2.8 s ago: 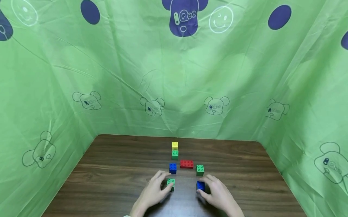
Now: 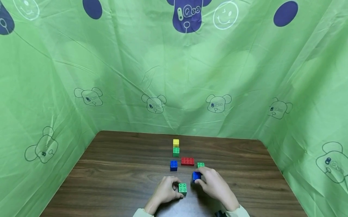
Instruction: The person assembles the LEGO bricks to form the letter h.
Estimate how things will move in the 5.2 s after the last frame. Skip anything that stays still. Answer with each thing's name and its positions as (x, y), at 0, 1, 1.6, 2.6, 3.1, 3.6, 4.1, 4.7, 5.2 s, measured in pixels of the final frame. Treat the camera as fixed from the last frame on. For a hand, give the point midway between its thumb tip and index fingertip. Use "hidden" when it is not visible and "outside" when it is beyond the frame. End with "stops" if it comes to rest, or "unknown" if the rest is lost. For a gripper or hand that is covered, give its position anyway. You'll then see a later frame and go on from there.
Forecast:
blue square LEGO brick: (196, 177) (183, 183) stops
right hand: (194, 178) (181, 187) (181, 190) (181, 191) (180, 190) (180, 190) (180, 188) stops

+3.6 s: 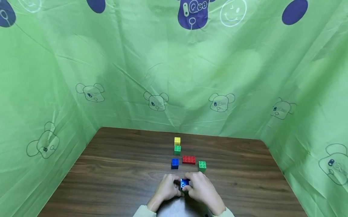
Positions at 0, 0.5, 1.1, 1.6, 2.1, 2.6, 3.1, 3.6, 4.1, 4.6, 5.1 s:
blue square LEGO brick: (184, 184) (184, 183) (185, 184) (185, 184) (185, 184) (184, 184) (175, 183) (140, 167) (136, 165) stops
left hand: (182, 193) (182, 193) (185, 191) (185, 190) (184, 192) (183, 192) (173, 189) (139, 172) (134, 171) (134, 163) (151, 152)
right hand: (182, 189) (181, 187) (182, 187) (182, 185) (198, 163) (200, 166) stops

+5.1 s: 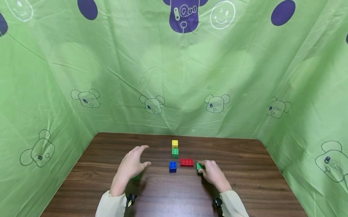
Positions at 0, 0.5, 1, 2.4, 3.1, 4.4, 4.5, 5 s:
blue square LEGO brick: (173, 167) (173, 167) (173, 166) (181, 174) (184, 190) stops
green square LEGO brick: (200, 168) (200, 168) (200, 168) (200, 168) (200, 167) (199, 165) (197, 165) (188, 173)
left hand: (148, 156) (170, 156) (172, 168) (179, 178) (182, 195) stops
right hand: (198, 168) (198, 168) (198, 167) (198, 168) (198, 168) (196, 166) (195, 166) (185, 174)

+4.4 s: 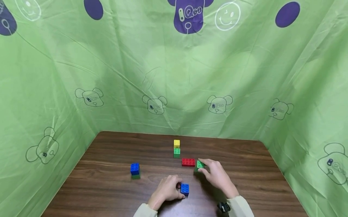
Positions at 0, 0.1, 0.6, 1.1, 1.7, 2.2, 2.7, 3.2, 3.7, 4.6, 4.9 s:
green square LEGO brick: (201, 165) (199, 165) (189, 172) (186, 182) stops
left hand: (181, 196) (181, 196) (181, 196) (182, 196) (181, 197) (181, 197) (181, 197) (181, 196) (181, 197) (174, 189) (142, 167)
right hand: (198, 166) (196, 166) (187, 173) (183, 184) (183, 189) (184, 191) (184, 191) (183, 191) (184, 192) (182, 189) (182, 189)

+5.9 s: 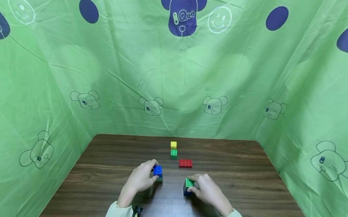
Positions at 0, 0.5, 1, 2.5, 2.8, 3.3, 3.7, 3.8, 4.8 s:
green square LEGO brick: (159, 179) (172, 183) (180, 188) stops
blue square LEGO brick: (158, 171) (172, 176) (180, 182) stops
blue square LEGO brick: (188, 191) (197, 189) stops
green square LEGO brick: (189, 183) (198, 181) stops
left hand: (157, 175) (171, 179) (180, 185) (180, 188) (179, 189) stops
right hand: (186, 186) (195, 183) (194, 183) (192, 162) (189, 154) (184, 159) (184, 166) stops

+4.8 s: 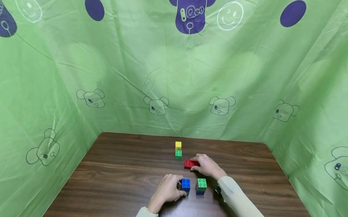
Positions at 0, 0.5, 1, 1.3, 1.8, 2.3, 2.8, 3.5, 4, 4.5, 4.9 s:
green square LEGO brick: (202, 184) (202, 184) (202, 184) (202, 184) (202, 184) (202, 184) (202, 184) (202, 184) (202, 184) (204, 187) (206, 189)
red rectangular LEGO brick: (191, 165) (197, 159) (194, 168) (194, 177) (194, 181) (195, 182) (195, 181) (193, 179) (193, 179) (195, 182) (195, 184)
right hand: (190, 166) (196, 161) (193, 170) (193, 179) (194, 184) (194, 186) (194, 185) (194, 183) (193, 183) (194, 186) (195, 187)

